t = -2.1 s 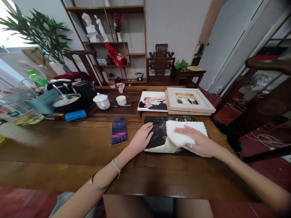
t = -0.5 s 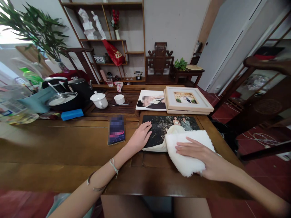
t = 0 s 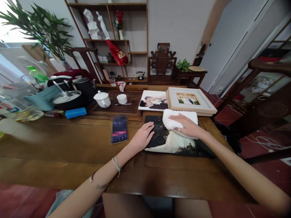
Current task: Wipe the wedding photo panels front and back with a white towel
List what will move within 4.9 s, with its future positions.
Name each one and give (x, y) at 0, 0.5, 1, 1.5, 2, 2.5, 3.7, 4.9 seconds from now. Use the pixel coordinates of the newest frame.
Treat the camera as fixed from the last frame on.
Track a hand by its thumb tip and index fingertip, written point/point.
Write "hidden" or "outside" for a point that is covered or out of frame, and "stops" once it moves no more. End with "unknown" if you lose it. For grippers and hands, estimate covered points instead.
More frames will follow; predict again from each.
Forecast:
white towel: (180, 122) (179, 140) (176, 132) (174, 138) (164, 152) (171, 125) (177, 144) (180, 121)
left hand: (154, 132)/(156, 127) (154, 132)/(156, 127) (154, 132)/(156, 126) (152, 129)/(156, 127) (151, 127)/(155, 126) (153, 132)/(155, 127) stops
right hand: (174, 128)/(167, 119) (182, 155)/(164, 142) (174, 145)/(159, 132) (172, 153)/(157, 138) (151, 166)/(146, 146) (159, 120)/(159, 121) (179, 160)/(162, 146) (174, 127)/(167, 116)

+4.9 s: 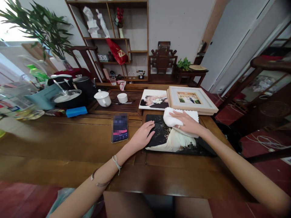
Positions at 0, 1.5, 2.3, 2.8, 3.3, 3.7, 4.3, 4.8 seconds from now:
white towel: (181, 120) (186, 148) (191, 147) (188, 122) (193, 154) (191, 124) (198, 152) (195, 121)
right hand: (174, 126)/(168, 115) (197, 164)/(171, 151) (200, 162)/(176, 148) (183, 128)/(175, 119) (202, 168)/(177, 155) (187, 130)/(179, 120) (202, 166)/(185, 153) (192, 128)/(184, 118)

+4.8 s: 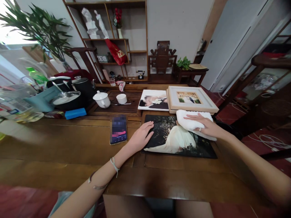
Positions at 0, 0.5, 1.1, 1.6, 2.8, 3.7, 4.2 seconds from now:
white towel: (195, 122) (204, 156) (192, 122) (190, 153) (177, 128) (175, 133) (174, 131)
right hand: (192, 128)/(184, 119) (211, 170)/(190, 157) (189, 128)/(181, 119) (201, 169)/(175, 156) (176, 137)/(163, 127) (175, 146)/(159, 134) (172, 145)/(159, 131)

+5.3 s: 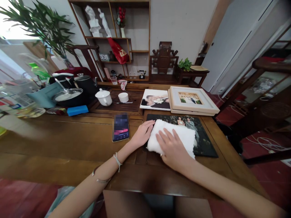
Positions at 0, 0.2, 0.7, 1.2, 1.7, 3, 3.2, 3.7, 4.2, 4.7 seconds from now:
white towel: (172, 139) (165, 148) (176, 130) (167, 119) (180, 120) (178, 138) (179, 148) (174, 122) (178, 138) (172, 125)
left hand: (152, 125)/(157, 124) (152, 123)/(156, 122) (154, 125)/(157, 123) (156, 131)/(157, 125) stops
right hand: (162, 151)/(156, 135) (153, 162)/(148, 143) (166, 139)/(161, 128) (156, 116)/(157, 117) (172, 119)/(170, 117) (170, 154)/(159, 137) (178, 167)/(160, 147) (163, 131)/(159, 119) (172, 153)/(160, 138) (163, 137)/(157, 125)

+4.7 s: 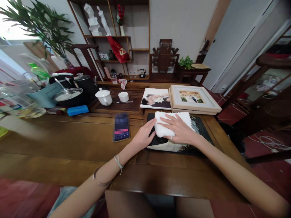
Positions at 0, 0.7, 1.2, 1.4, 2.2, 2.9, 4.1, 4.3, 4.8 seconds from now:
white towel: (173, 125) (182, 126) (186, 148) (185, 141) (188, 148) (188, 130) (196, 150) (194, 136) (199, 124)
right hand: (164, 136)/(158, 124) (173, 136)/(166, 124) (186, 164)/(167, 146) (181, 156)/(167, 141) (186, 164)/(170, 147) (181, 142)/(172, 130) (194, 166)/(178, 151) (189, 151)/(178, 138) (191, 133)/(185, 121)

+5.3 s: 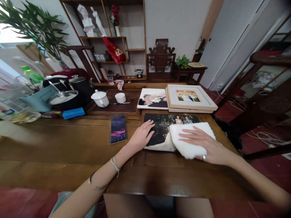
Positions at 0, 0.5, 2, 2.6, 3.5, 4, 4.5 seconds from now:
white towel: (193, 139) (190, 127) (177, 126) (176, 144) (170, 119) (178, 141) (180, 122)
right hand: (190, 157)/(179, 141) (182, 138)/(176, 127) (166, 136)/(162, 125) (166, 160)/(158, 144) (158, 119)/(157, 118) (168, 157)/(159, 143) (169, 131)/(167, 119)

